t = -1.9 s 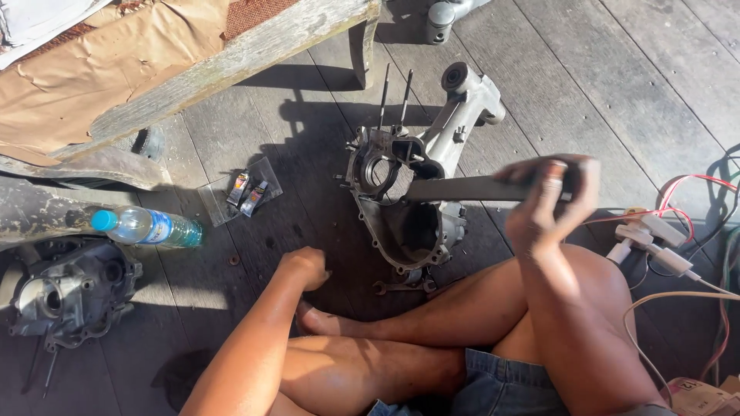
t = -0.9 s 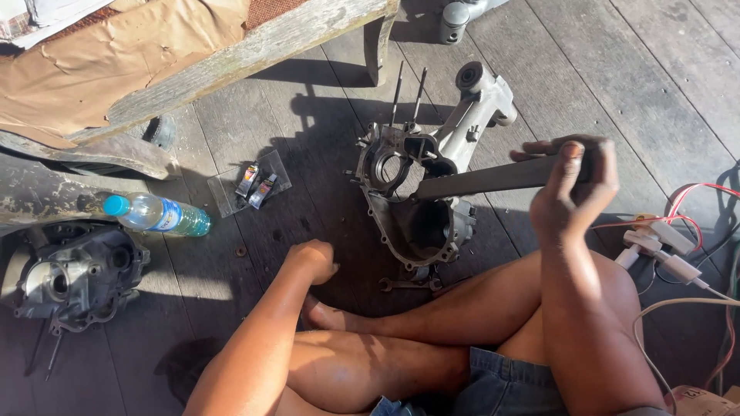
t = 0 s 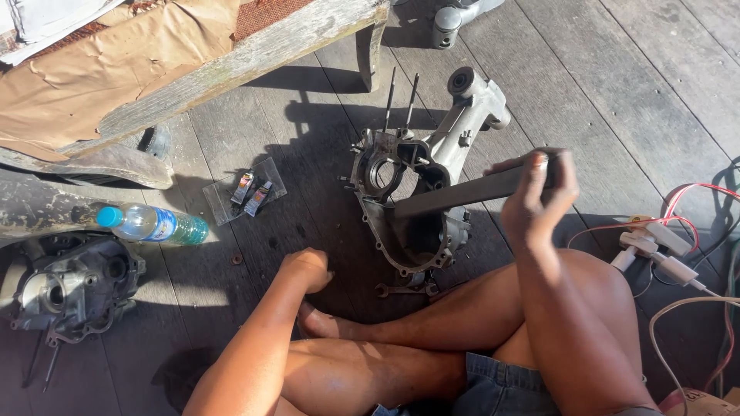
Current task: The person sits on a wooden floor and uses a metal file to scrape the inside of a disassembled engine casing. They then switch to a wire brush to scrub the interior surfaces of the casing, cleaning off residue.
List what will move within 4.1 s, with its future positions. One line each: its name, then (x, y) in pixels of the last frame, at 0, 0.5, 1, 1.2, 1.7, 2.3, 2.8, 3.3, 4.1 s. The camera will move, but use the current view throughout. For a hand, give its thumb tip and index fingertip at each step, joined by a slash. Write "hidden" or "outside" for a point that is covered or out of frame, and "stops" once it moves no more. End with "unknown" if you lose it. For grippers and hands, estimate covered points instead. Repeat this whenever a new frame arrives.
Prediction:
long flat-handled wire brush: (472, 192) (490, 184) (519, 179) (483, 217) (485, 215) (495, 198) (500, 219) (503, 203) (511, 220)
left hand: (328, 274)/(317, 272) (329, 274)/(319, 271) (329, 277)/(319, 273) (325, 274)/(318, 271) (328, 277)/(320, 270) (328, 278)/(321, 271) (329, 279)/(319, 273) (328, 264)/(318, 265) (310, 273)/(315, 273)
right hand: (537, 149)/(518, 158) (565, 138)/(542, 154) (619, 142)/(584, 153) (541, 153)/(523, 174) (541, 146)/(527, 165) (572, 148)/(547, 167) (569, 153)/(554, 168) (576, 157)/(561, 170) (592, 164)/(576, 176)

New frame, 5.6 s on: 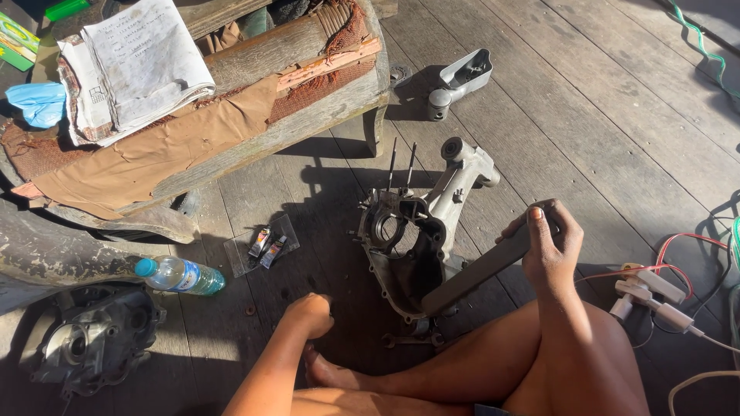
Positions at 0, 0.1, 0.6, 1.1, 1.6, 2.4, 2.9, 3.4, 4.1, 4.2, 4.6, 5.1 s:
long flat-handled wire brush: (486, 266) (485, 262) (497, 260) (485, 264) (508, 256) (493, 259) (502, 247) (501, 240) (490, 239) (498, 244) (498, 240) (503, 223)
left hand: (325, 317)/(324, 313) (325, 315)/(325, 310) (325, 316)/(329, 309) (325, 316)/(328, 310) (319, 322)/(327, 315) (317, 326)/(321, 322) (320, 330)/(319, 323) (314, 328)/(315, 326) (318, 326)/(323, 322) (320, 324)/(324, 319) (327, 327)/(318, 324) (327, 327)/(318, 323)
right hand: (529, 208)/(520, 227) (530, 209)/(519, 226) (552, 212)/(544, 222) (532, 216)/(525, 227) (563, 212)/(557, 221) (544, 215)/(535, 227) (570, 214)/(561, 221) (570, 205)/(564, 220) (554, 202)/(545, 206) (559, 202)/(549, 210) (562, 200)/(541, 215) (571, 191)/(552, 202)

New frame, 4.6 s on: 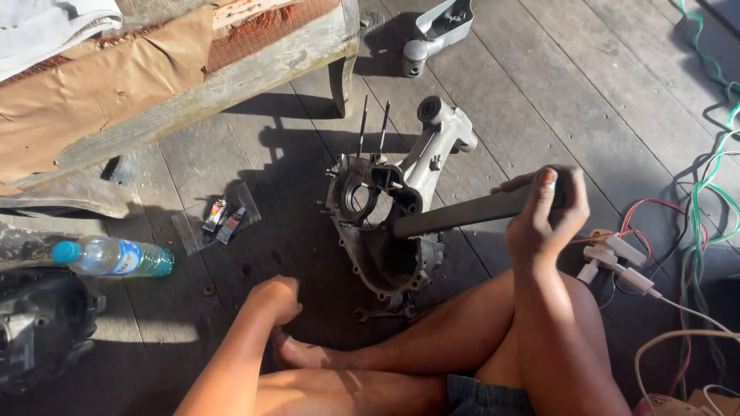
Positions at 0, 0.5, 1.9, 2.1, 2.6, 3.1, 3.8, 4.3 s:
long flat-handled wire brush: (479, 210) (484, 192) (489, 137) (454, 161) (444, 175) (449, 205) (449, 213) (469, 202)
left hand: (297, 305)/(287, 302) (297, 304)/(287, 301) (292, 305)/(291, 307) (308, 304)/(300, 300) (308, 303)/(299, 299) (303, 298)/(300, 292) (288, 304)/(289, 304) (296, 306)/(288, 303)
right hand: (549, 166)/(525, 182) (559, 156)/(536, 169) (551, 68)/(558, 62) (499, 95)/(498, 84) (484, 114)/(481, 103) (506, 166)/(503, 149) (508, 184)/(506, 181) (537, 168)/(530, 158)

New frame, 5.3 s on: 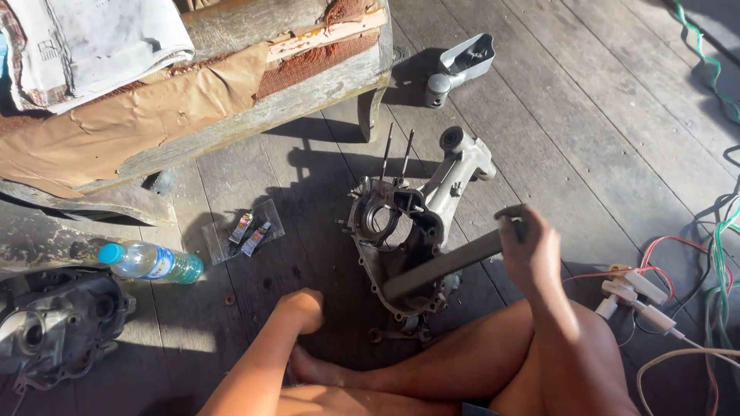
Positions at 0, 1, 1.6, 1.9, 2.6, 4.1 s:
long flat-handled wire brush: (453, 260) (463, 262) (478, 247) (478, 249) (444, 291) (467, 261)
right hand: (501, 223)/(502, 218) (510, 218)/(503, 210) (537, 208)/(531, 201) (532, 209)/(527, 201) (482, 244)/(481, 239) (504, 261)/(518, 228)

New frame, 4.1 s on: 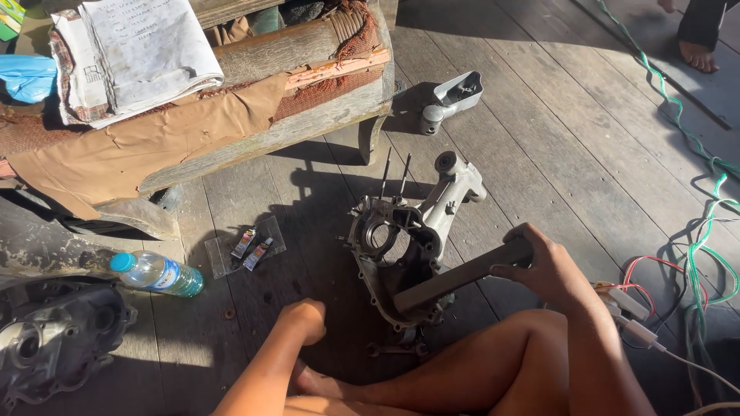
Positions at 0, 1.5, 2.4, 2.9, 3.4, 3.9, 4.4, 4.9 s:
long flat-handled wire brush: (462, 275) (473, 344) (488, 340) (482, 339) (467, 336) (450, 325) (462, 326) (468, 353)
left hand: (310, 330)/(312, 327) (303, 325)/(306, 328) (308, 323)/(312, 324) (313, 318)/(318, 316) (312, 320)/(316, 319) (308, 324)/(311, 325) (306, 325)/(310, 326) (304, 316)/(314, 308)
right hand: (497, 275)/(508, 244) (499, 375)/(471, 329) (512, 369)/(490, 333) (505, 369)/(485, 328) (492, 360)/(469, 327) (472, 348)/(458, 316) (487, 359)/(472, 326) (494, 396)/(475, 350)

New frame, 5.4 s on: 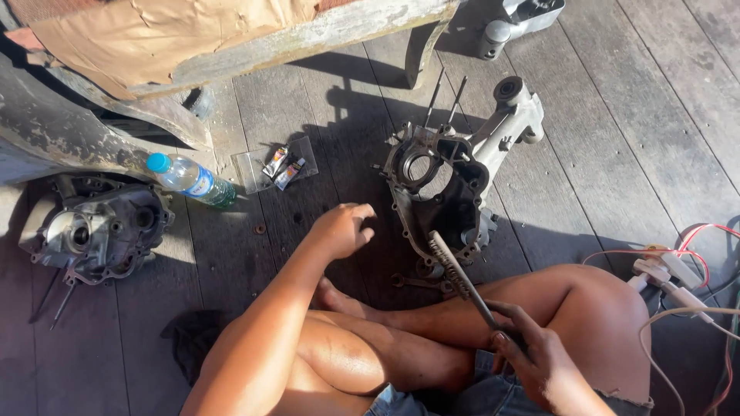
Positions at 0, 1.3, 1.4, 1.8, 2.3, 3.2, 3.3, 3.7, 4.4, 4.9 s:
long flat-handled wire brush: (476, 299) (360, 246) (354, 227) (348, 253) (341, 219) (350, 228) (347, 222) (332, 209) (329, 194) (332, 197)
left hand: (366, 232)/(370, 217) (380, 244)/(386, 230) (373, 219)/(368, 220) (373, 244)/(372, 229) (358, 212)/(358, 209) (356, 226)/(361, 226) (356, 219)/(360, 219) (349, 199)/(344, 203) (345, 186)/(340, 192) (343, 191)/(341, 200)
right hand: (499, 337)/(486, 309) (450, 247)/(474, 197) (449, 250)/(473, 200) (447, 259)/(467, 202) (450, 260)/(464, 206) (452, 255)/(468, 199) stops

